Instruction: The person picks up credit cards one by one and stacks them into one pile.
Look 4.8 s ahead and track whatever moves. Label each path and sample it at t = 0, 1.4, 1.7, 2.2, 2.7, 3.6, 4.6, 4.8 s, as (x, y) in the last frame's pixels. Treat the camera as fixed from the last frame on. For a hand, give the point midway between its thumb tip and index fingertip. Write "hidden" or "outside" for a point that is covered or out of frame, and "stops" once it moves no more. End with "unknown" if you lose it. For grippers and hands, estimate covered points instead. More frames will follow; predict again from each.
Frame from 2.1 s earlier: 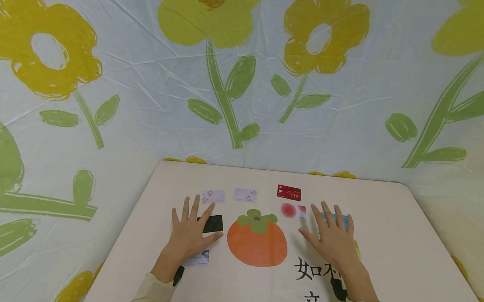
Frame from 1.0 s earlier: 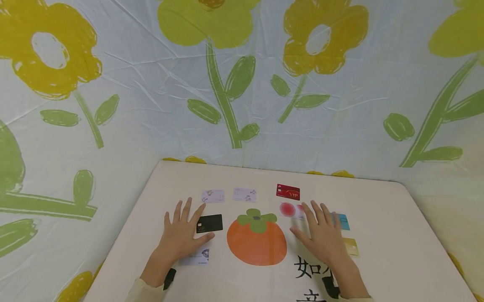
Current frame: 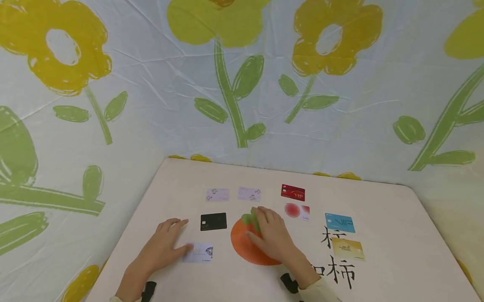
pale blue-white card with dark emblem: (199, 253) (199, 252) (198, 251) (198, 251) (198, 250) (206, 244) (261, 224) (262, 225)
left hand: (198, 234) (195, 252) (196, 252) (196, 253) (196, 252) (202, 239) (258, 218) (260, 218)
right hand: (257, 221) (219, 253) (219, 252) (219, 251) (219, 251) (228, 236) (281, 222) (283, 222)

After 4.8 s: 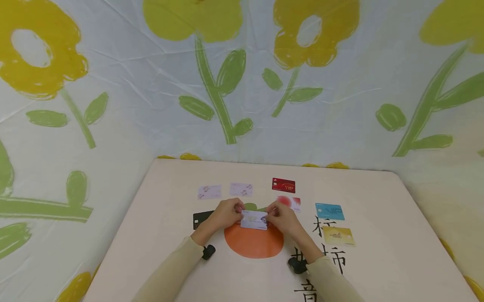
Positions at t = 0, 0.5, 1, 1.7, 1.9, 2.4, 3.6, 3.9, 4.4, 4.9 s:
left hand: (252, 213) (253, 213) (253, 213) (242, 209) (233, 209) (215, 210) (203, 219) stops
right hand: (274, 215) (275, 214) (275, 214) (269, 211) (267, 210) (255, 209) (224, 213) stops

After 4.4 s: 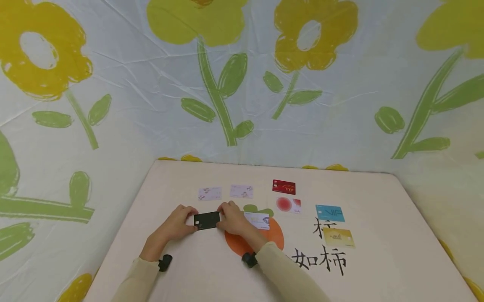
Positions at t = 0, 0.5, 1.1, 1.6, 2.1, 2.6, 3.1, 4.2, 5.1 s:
black card: (207, 221) (207, 219) (211, 216) (228, 213) (247, 214) (256, 216) (259, 218) (258, 219) (254, 218)
left hand: (204, 222) (204, 220) (209, 215) (224, 211) (241, 211) (249, 213) (252, 215) (253, 217) (245, 211)
right hand: (225, 218) (226, 215) (231, 211) (248, 208) (265, 211) (274, 212) (277, 214) (277, 216) (271, 210)

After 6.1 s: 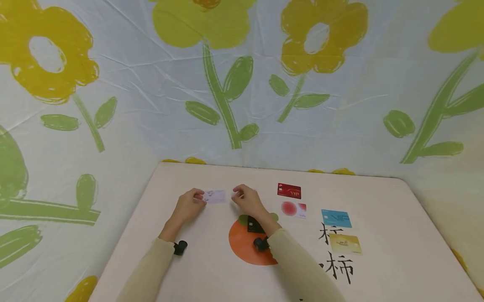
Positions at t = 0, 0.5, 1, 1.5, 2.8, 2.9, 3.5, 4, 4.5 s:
lilac floral card: (214, 196) (214, 196) (214, 197) (214, 196) (220, 196) (222, 196) (240, 202) (258, 213) (262, 221)
left hand: (212, 198) (212, 196) (212, 196) (211, 197) (217, 196) (219, 196) (237, 202) (254, 213) (258, 220)
right hand: (241, 195) (233, 193) (231, 195) (232, 195) (238, 194) (240, 195) (260, 201) (278, 213) (284, 220)

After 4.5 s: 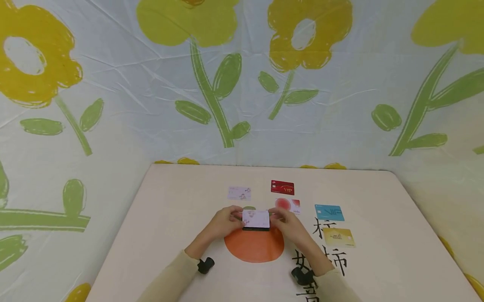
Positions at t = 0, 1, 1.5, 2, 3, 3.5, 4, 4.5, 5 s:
left hand: (252, 217) (252, 221) (252, 220) (252, 220) (239, 195) stops
right hand: (277, 216) (276, 219) (276, 220) (276, 220) (264, 192) (257, 190) stops

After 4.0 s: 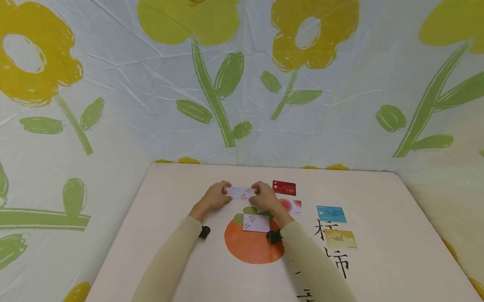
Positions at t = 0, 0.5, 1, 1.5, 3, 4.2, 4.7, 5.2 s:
lilac floral card: (240, 193) (240, 193) (241, 193) (241, 192) (256, 214) (257, 221) stops
left hand: (239, 192) (239, 192) (238, 192) (239, 191) (252, 213) (253, 220) stops
right hand: (258, 193) (259, 194) (259, 192) (261, 190) (278, 212) (278, 220) stops

